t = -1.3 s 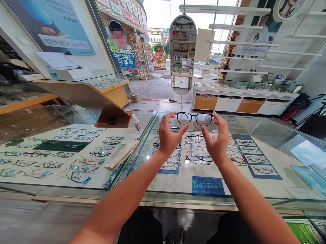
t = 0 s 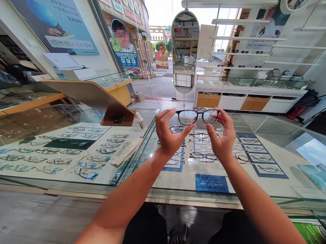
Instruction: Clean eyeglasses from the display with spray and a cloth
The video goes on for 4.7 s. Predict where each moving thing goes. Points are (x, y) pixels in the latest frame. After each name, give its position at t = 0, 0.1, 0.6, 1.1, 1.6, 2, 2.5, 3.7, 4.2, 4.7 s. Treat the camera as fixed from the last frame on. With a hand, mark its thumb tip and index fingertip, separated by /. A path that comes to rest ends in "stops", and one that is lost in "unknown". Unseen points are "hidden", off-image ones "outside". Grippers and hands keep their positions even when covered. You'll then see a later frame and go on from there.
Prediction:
black-framed eyeglasses: (199, 116) (198, 116) (197, 115) (200, 117) (200, 118) (200, 118) (202, 120) (201, 129) (202, 124) (194, 118)
left hand: (195, 125)/(176, 112) (194, 125)/(176, 111) (191, 123)/(178, 109) (195, 124)/(182, 110) (196, 125)/(183, 110) (196, 125)/(183, 111) (197, 125)/(187, 110) (199, 132)/(194, 115) (200, 128)/(198, 129) (196, 118)/(193, 120)
right hand: (208, 126)/(219, 108) (208, 126)/(220, 108) (217, 122)/(220, 111) (222, 117)/(215, 116) (220, 117)/(213, 120) (221, 116)/(213, 116) (226, 116)/(223, 112) (204, 128)/(202, 131) (203, 125)/(202, 126) (214, 121)/(217, 129)

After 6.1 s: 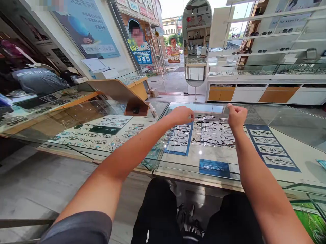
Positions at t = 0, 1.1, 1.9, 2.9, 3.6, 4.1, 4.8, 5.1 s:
black-framed eyeglasses: (194, 117) (200, 110) (202, 113) (197, 110) (202, 112) (192, 107) (193, 107) (197, 109)
left hand: (193, 120)/(192, 120) (201, 109)/(195, 114) (201, 113)/(199, 116) (197, 110)/(195, 114) (202, 115)/(199, 118) (192, 105)/(190, 109) (194, 108)/(192, 111) (199, 111)/(196, 115)
right hand: (229, 104)/(236, 115) (218, 105)/(222, 116) (210, 111)/(212, 115) (213, 108)/(213, 110) (204, 112)/(207, 109) (212, 114)/(210, 111) (200, 117)/(204, 108) (195, 119)/(194, 114)

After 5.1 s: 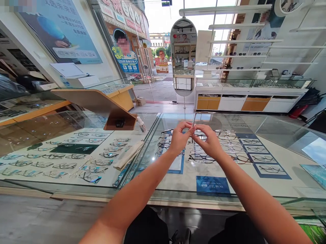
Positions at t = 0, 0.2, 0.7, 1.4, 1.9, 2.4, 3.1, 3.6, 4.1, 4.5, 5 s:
black-framed eyeglasses: (194, 125) (196, 127) (207, 121) (211, 119) (205, 121) (201, 125) (199, 126) (205, 121) (206, 119) stops
small white spray bottle: (141, 124) (141, 124) (141, 124) (141, 122) (177, 123) (180, 128) (183, 128) (189, 132) (145, 119) (141, 123) (139, 125)
left hand: (196, 127)/(193, 131) (197, 128)/(195, 130) (156, 117)/(140, 110) (146, 122)/(142, 118) (172, 110)/(181, 122) (174, 111)/(183, 130) (184, 118)/(187, 129) (193, 125)/(189, 136) (152, 119)/(150, 117) (147, 126)/(145, 124) (142, 119)/(131, 111)
right hand: (192, 135)/(191, 130) (193, 135)/(193, 130) (203, 128)/(201, 124) (208, 125)/(205, 122) (204, 126)/(200, 124) (198, 131)/(193, 130) (197, 132)/(191, 132) (204, 126)/(197, 124) (208, 123)/(201, 122) stops

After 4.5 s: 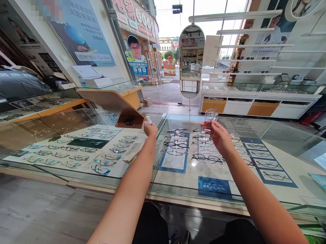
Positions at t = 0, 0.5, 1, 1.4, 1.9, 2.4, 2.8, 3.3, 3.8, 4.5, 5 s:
black-framed eyeglasses: (210, 120) (211, 120) (211, 122) (212, 122) (211, 122) (211, 122) (211, 123) (206, 127) (199, 129) stops
beige cleaning cloth: (134, 150) (134, 150) (134, 150) (135, 148) (142, 139) (153, 137) (184, 133) (200, 129) (196, 131) (194, 130) (193, 131)
left hand: (154, 125)/(152, 123) (150, 118)/(141, 110) (142, 149)/(140, 148) (140, 139)/(140, 143) (150, 132)/(149, 135) (153, 123)/(152, 129) (183, 118)/(180, 121) (195, 120)/(189, 122) (195, 122)/(193, 130) (197, 124)/(194, 123) (197, 129)/(196, 125)
right hand: (211, 124)/(205, 123) (212, 124)/(207, 122) (212, 125)/(206, 124) (211, 125)/(206, 124) (211, 125)/(205, 124) (211, 126)/(205, 124) (210, 126)/(203, 126) (204, 128)/(199, 132) (199, 132)/(194, 138) stops

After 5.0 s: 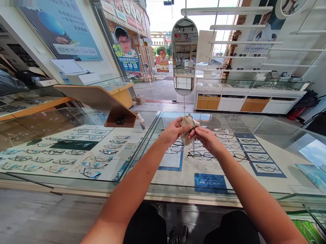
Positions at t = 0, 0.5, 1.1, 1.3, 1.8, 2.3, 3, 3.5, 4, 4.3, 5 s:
black-framed eyeglasses: (193, 127) (194, 128) (193, 129) (193, 129) (195, 127) (193, 128) (194, 128) (192, 128) (194, 127) (203, 121) (201, 119)
beige cleaning cloth: (187, 129) (188, 130) (188, 133) (186, 135) (187, 131) (187, 131) (189, 133) (187, 131) (190, 130) (191, 133) (198, 142)
left hand: (192, 126)/(191, 122) (195, 129)/(194, 127) (190, 121)/(191, 131) (188, 124)/(189, 128) (194, 129)/(193, 128) (196, 128)/(193, 127) (189, 120)/(191, 126) (193, 125)/(192, 127) (185, 117)/(189, 121) (189, 120)/(192, 125) (200, 128)/(202, 135)
right hand: (195, 130)/(191, 136) (194, 131)/(190, 138) (193, 133)/(189, 141) (195, 131)/(191, 140) (196, 130)/(192, 138) (195, 131)/(191, 138) (196, 129)/(192, 137) (193, 132)/(189, 139) (196, 128)/(191, 136) (205, 121)/(200, 125) (204, 121)/(199, 125)

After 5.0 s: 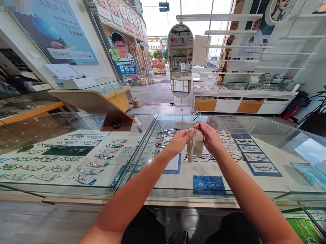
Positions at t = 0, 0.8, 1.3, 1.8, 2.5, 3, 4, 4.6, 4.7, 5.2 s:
beige cleaning cloth: (195, 144) (195, 144) (195, 144) (193, 144) (190, 143) (191, 143) (192, 143) (191, 143) (193, 142) (191, 136)
left hand: (196, 131)/(199, 137) (202, 140)/(201, 136) (204, 139)/(201, 134) (202, 138)/(200, 133) (196, 130)/(195, 127) (193, 128)/(197, 131) (194, 129)/(197, 132) (199, 136)/(198, 131) (201, 139)/(199, 131) (200, 133)/(197, 129)
right hand: (200, 123)/(196, 128) (200, 123)/(196, 127) (200, 123)/(196, 127) (200, 123)/(196, 127) (196, 127)/(189, 128) (198, 128)/(192, 127) (197, 126)/(192, 127) (198, 125)/(192, 127) (199, 124)/(194, 125) (197, 125)/(191, 123)

